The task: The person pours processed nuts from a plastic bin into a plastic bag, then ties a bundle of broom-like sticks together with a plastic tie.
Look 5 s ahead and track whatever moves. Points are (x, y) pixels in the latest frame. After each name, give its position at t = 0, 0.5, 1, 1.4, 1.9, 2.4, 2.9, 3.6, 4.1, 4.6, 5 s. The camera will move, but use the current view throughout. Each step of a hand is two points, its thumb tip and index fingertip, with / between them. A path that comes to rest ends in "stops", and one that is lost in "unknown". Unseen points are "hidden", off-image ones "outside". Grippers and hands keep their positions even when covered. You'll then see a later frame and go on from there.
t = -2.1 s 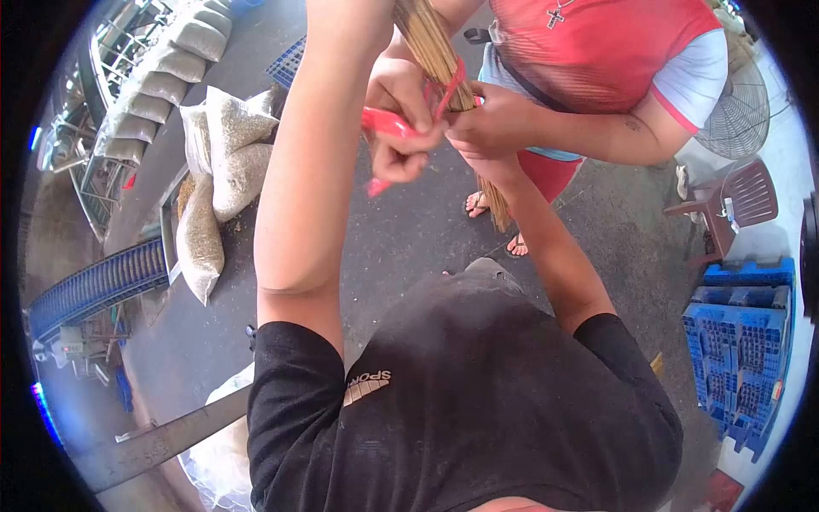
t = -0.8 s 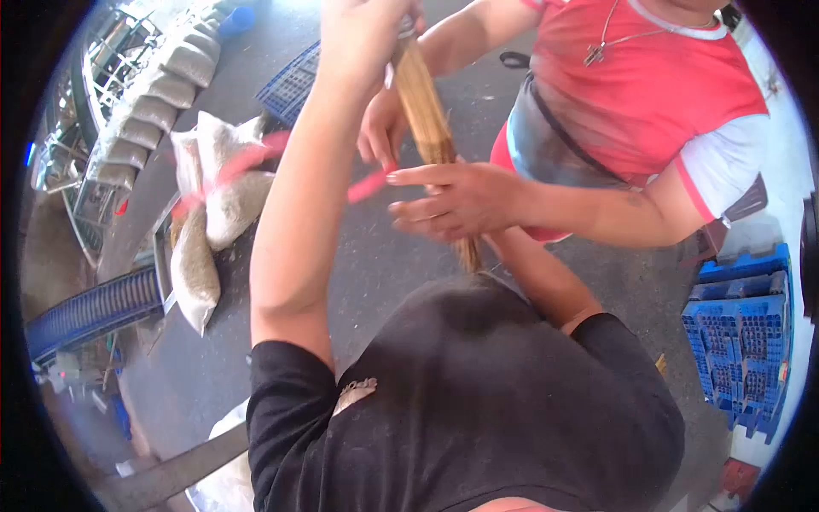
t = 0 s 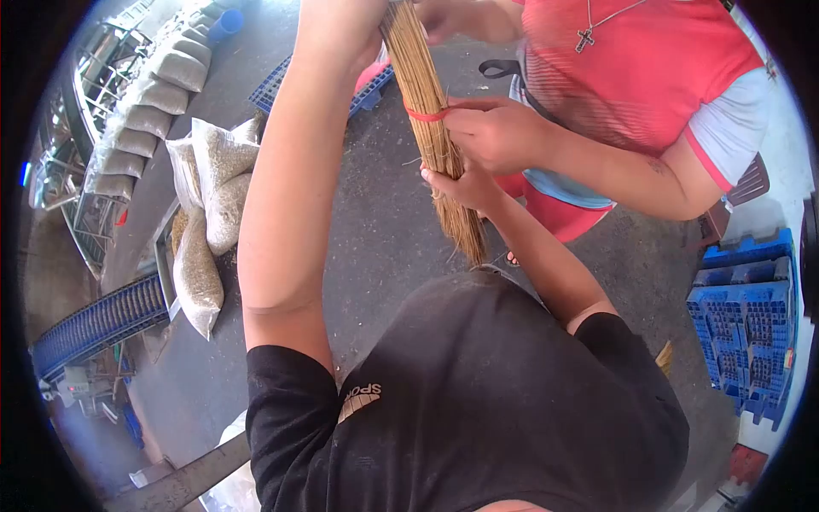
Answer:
bundle of broom sticks: (421, 90) (428, 79) (442, 100) (440, 101) (437, 99) (432, 104) (421, 102) (443, 91) (477, 94) (469, 83) (474, 94)
left hand: outside outside outside outside outside outside outside outside outside outside outside/(452, 4)
right hand: (426, 174)/(427, 159) (434, 166)/(437, 152) (445, 175)/(433, 140) (432, 180)/(432, 138) (428, 185)/(418, 157) (432, 180)/(425, 159) (441, 184)/(442, 155) (452, 170)/(456, 161) (475, 175)/(476, 153) (490, 145)/(489, 135) (476, 160)/(477, 158)

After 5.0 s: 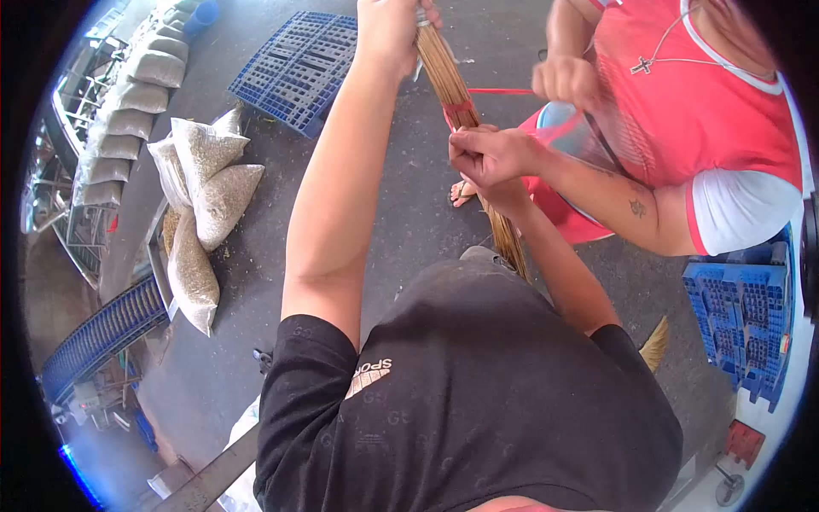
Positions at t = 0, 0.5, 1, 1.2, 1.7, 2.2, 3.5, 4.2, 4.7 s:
bundle of broom sticks: (450, 87) (438, 93) (438, 120) (436, 119) (428, 145) (418, 145) (488, 125) (480, 155) (466, 180)
left hand: outside outside outside/(433, 1) outside/(432, 19) (337, 51)/(350, 56) (226, 316)/(197, 223) outside outside outside/(369, 14)
right hand: (457, 157)/(458, 154) (473, 240)/(477, 200) (454, 195)/(457, 176) (455, 207)/(451, 176) (460, 212)/(450, 188) (463, 232)/(453, 201) (491, 204)/(512, 205) (500, 228)/(513, 227) (492, 274)/(493, 265)

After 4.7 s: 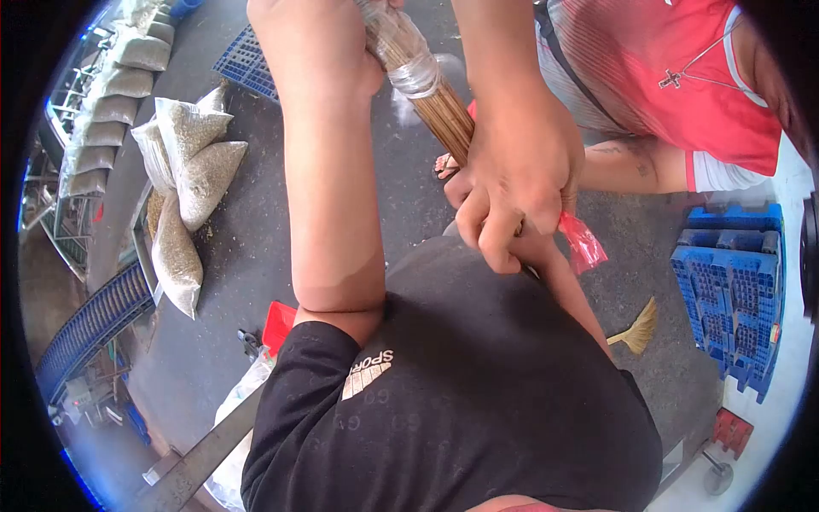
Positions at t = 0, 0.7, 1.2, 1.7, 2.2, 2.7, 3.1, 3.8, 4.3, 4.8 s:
bundle of broom sticks: (444, 115) (444, 126) (424, 123) (402, 82) (419, 122) (387, 112) (376, 105) (404, 131) (382, 135) (370, 136)
left hand: outside outside outside outside outside outside outside (298, 4)/(302, 18) (258, 20)/(263, 29) (232, 23)/(242, 30)
right hand: (476, 232)/(477, 223) (494, 233)/(490, 214) (514, 214)/(509, 227) (495, 236)/(502, 236) (497, 205)/(492, 214) (490, 200)/(483, 196) (476, 230)/(477, 199) (477, 228)/(484, 210) (465, 233)/(471, 212) (461, 233)/(465, 216)

